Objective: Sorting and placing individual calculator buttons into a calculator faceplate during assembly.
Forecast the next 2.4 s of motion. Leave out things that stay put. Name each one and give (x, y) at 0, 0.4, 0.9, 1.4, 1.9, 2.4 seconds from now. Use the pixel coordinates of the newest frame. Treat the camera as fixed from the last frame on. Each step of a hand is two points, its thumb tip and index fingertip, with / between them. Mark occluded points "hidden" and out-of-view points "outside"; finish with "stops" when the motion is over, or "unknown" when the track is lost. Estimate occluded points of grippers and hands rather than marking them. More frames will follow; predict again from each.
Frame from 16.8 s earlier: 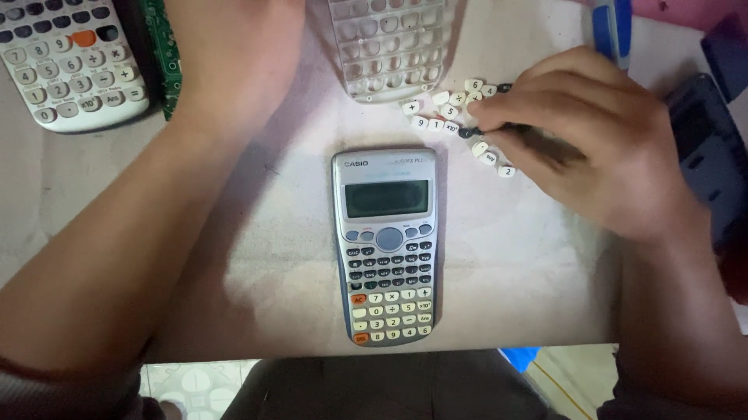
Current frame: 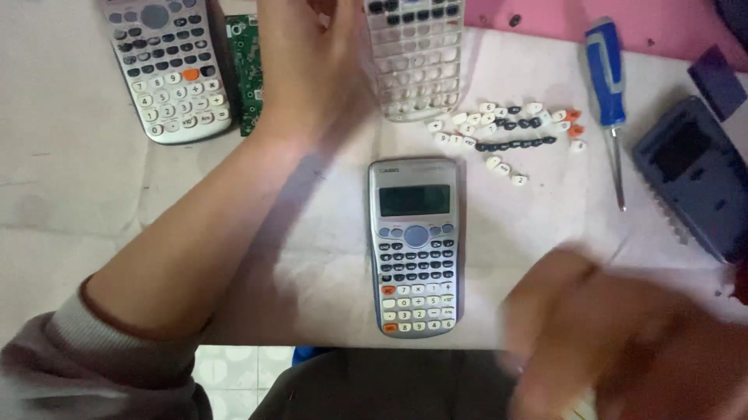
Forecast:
left hand: outside outside/(356, 34) outside outside outside/(336, 19) unknown
right hand: outside (581, 402)/(585, 401) (585, 31)/(573, 11) (605, 14)/(591, 13) (454, 127)/(453, 102) (456, 122)/(447, 106)

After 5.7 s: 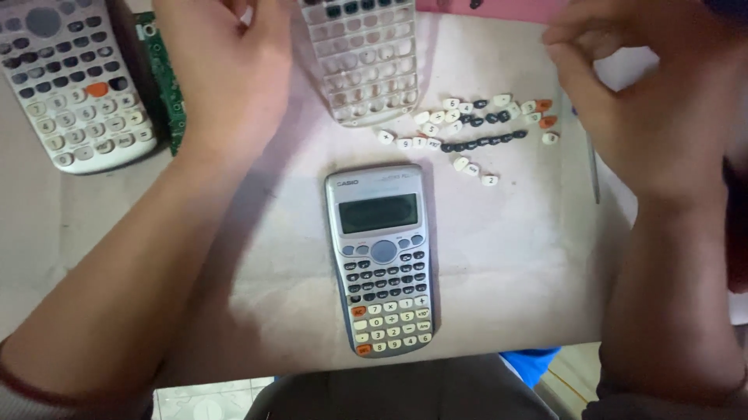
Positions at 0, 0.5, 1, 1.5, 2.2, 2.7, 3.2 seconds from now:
right hand: (560, 39)/(551, 39) (492, 101)/(498, 83) (478, 123)/(477, 99) (470, 116)/(472, 102) (487, 81)/(484, 78) (504, 112)/(517, 82) (502, 108)/(502, 94)

